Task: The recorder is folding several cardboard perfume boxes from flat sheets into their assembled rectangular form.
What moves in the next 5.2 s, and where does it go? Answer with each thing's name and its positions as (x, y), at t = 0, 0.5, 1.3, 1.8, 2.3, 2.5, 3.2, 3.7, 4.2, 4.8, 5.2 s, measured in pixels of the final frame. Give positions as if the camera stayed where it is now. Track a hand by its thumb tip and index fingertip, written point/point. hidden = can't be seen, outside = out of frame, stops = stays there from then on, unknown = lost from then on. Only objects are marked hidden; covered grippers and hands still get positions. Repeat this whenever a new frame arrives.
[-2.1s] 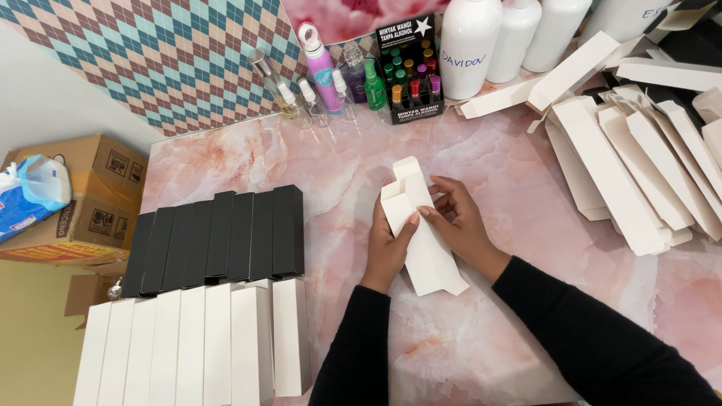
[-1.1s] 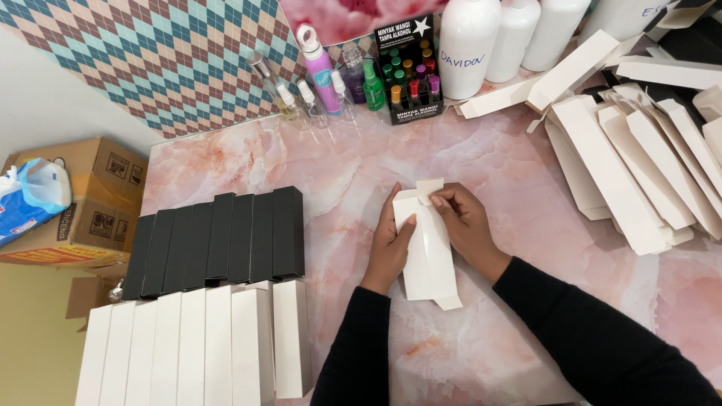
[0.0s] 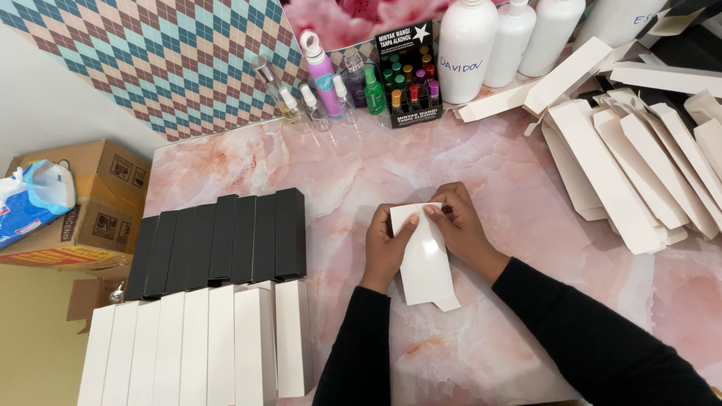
white cardboard perfume box: (423, 253) (423, 253) (422, 249) (389, 224) (396, 205) (400, 199) (406, 213) (419, 194) (393, 213) (420, 243) (418, 249)
left hand: (418, 215)/(410, 216) (420, 216)/(407, 219) (418, 214)/(405, 213) (364, 206)/(343, 188) (390, 208)/(374, 177) (403, 211)/(365, 181) (389, 209)/(373, 188) (425, 226)/(401, 188) (393, 209)/(394, 215) (420, 221)/(387, 187) (419, 224)/(396, 191)
right hand: (426, 205)/(426, 208) (427, 208)/(423, 204) (427, 207)/(422, 196) (411, 223)/(411, 210) (409, 224)/(415, 202) (425, 208)/(418, 208) (420, 210)/(420, 183) (419, 220)/(426, 220) (411, 222)/(417, 203) (438, 202)/(431, 194) (428, 207)/(428, 184)

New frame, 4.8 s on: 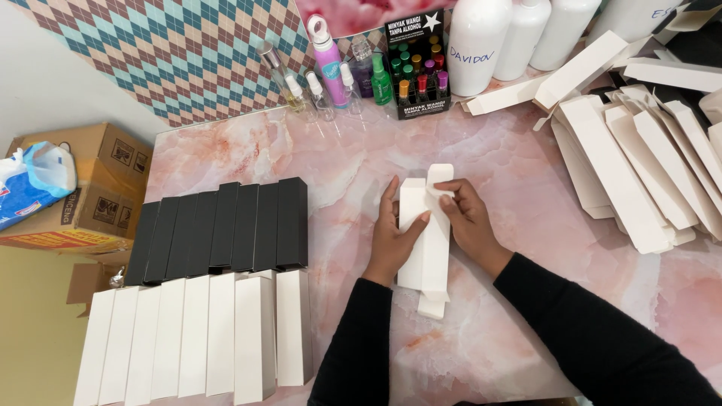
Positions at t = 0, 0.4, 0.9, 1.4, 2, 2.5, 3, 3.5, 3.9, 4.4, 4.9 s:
white cardboard perfume box: (425, 237) (423, 242) (421, 247) (418, 244) (402, 223) (405, 206) (408, 229) (404, 225) (429, 193) (408, 196) (398, 198)
left hand: (426, 214)/(393, 179) (425, 217)/(403, 183) (427, 214)/(417, 210) (425, 210)/(413, 210) (368, 196)/(371, 178) (404, 204)/(394, 190) (405, 205)/(403, 206) (396, 202)/(395, 200) (433, 220)/(425, 210) (408, 205)/(406, 180) (393, 204)/(385, 190)
right hand: (445, 196)/(438, 187) (434, 201)/(435, 177) (430, 203)/(428, 204) (427, 207)/(427, 200) (418, 216)/(421, 203) (427, 208)/(424, 214) (423, 212)/(427, 229) (414, 217)/(417, 233) (449, 189)/(445, 206) (430, 209)/(415, 193) (422, 214)/(421, 224)

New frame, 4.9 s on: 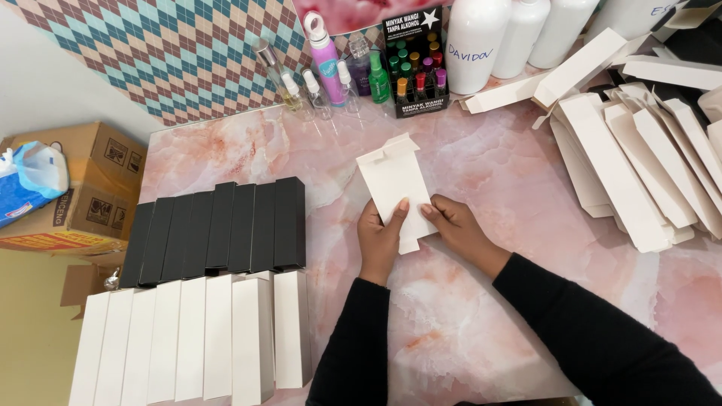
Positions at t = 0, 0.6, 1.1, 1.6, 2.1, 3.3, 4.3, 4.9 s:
white cardboard perfume box: (397, 196) (390, 217) (401, 190) (398, 187) (411, 187) (409, 242) (411, 243) (419, 189)
left hand: (392, 202)/(384, 189) (383, 199)/(376, 196) (393, 198)/(346, 180) (402, 206)/(402, 190) (414, 210)/(408, 207) (404, 208)/(397, 208) (418, 213)/(408, 206) (428, 221)/(392, 177)
right hand: (421, 213)/(420, 223) (411, 226)/(417, 231) (418, 215)/(417, 208) (417, 215)/(413, 191) (426, 203)/(434, 215) (419, 211)/(426, 225) (420, 210)/(423, 195) (442, 200)/(430, 196)

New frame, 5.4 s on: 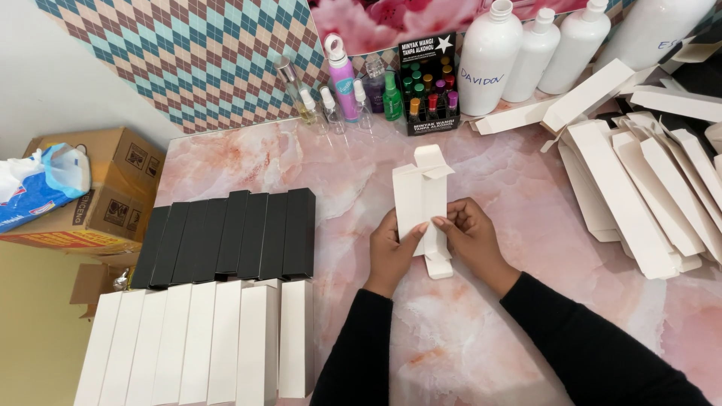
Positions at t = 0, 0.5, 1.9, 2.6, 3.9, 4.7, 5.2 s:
white cardboard perfume box: (422, 212) (400, 212) (434, 238) (439, 246) (428, 244) (401, 191) (449, 169)
left hand: (425, 227)/(414, 207) (392, 211)/(358, 192) (453, 253)/(418, 209) (452, 264)/(437, 229) (428, 259)/(413, 240) (378, 221)/(364, 200) (422, 225)/(404, 193)
right hand: (439, 219)/(443, 212) (428, 227)/(430, 192) (458, 226)/(447, 208) (449, 235)/(447, 198) (431, 254)/(427, 245) (431, 232)/(465, 200) (435, 219)/(441, 207)

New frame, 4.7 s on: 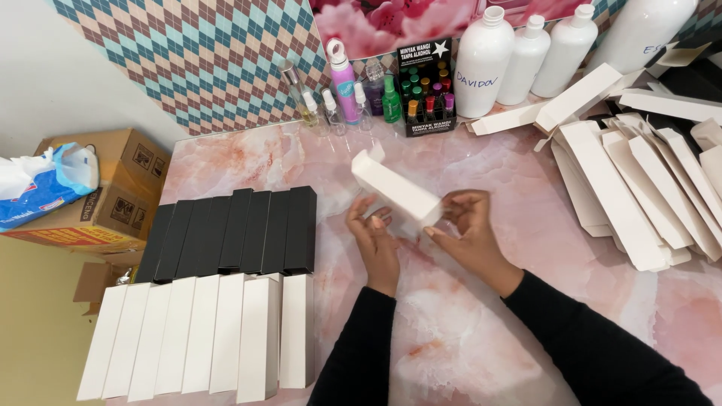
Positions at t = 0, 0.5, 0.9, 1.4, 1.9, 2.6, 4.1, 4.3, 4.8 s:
white cardboard perfume box: (398, 189) (446, 169) (426, 177) (438, 205) (419, 230) (417, 241) (428, 204) (427, 213) (391, 294)
left hand: (375, 218)/(362, 198) (419, 223)/(402, 192) (429, 224)/(411, 197) (438, 240)/(404, 193) (422, 251)/(411, 212) (419, 256)/(402, 240) (437, 260)/(412, 206) (427, 259)/(410, 218) (402, 361)/(389, 332)
right hand: (427, 230)/(460, 198) (432, 218)/(438, 206) (426, 228)/(423, 206) (444, 210)/(471, 177) (422, 256)/(425, 223) (430, 250)/(427, 244) (432, 215)/(439, 184) (428, 219)/(447, 182) (389, 273)/(396, 251)

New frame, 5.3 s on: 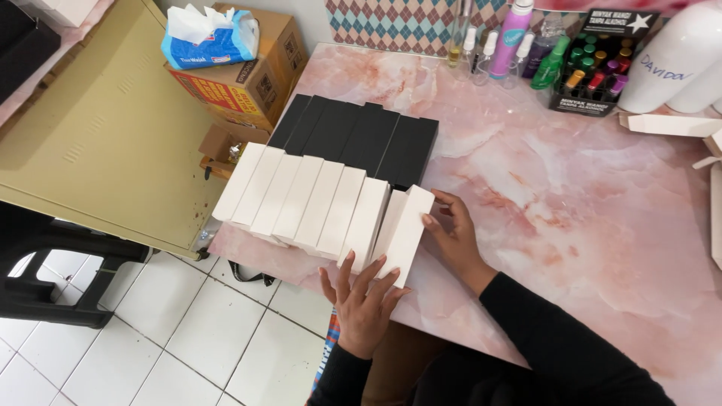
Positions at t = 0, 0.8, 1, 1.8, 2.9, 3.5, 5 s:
white cardboard perfume box: (405, 236) (389, 230) (382, 227) stops
flat white cardboard perfume box: (672, 125) (672, 125) (672, 125) (672, 125) (681, 129) (618, 162) (522, 233)
left hand: (410, 289)/(399, 273) (394, 277)/(385, 265) (413, 277)/(406, 263) (627, 280)/(638, 241) (666, 140)/(678, 128) (566, 178)/(565, 180) (553, 201)/(552, 160)
right hand: (425, 218)/(433, 193) (404, 214)/(423, 177) (409, 221)/(434, 183) (551, 253)/(555, 219) (664, 148)/(694, 130) (609, 190)/(619, 174) (562, 201)/(576, 177)

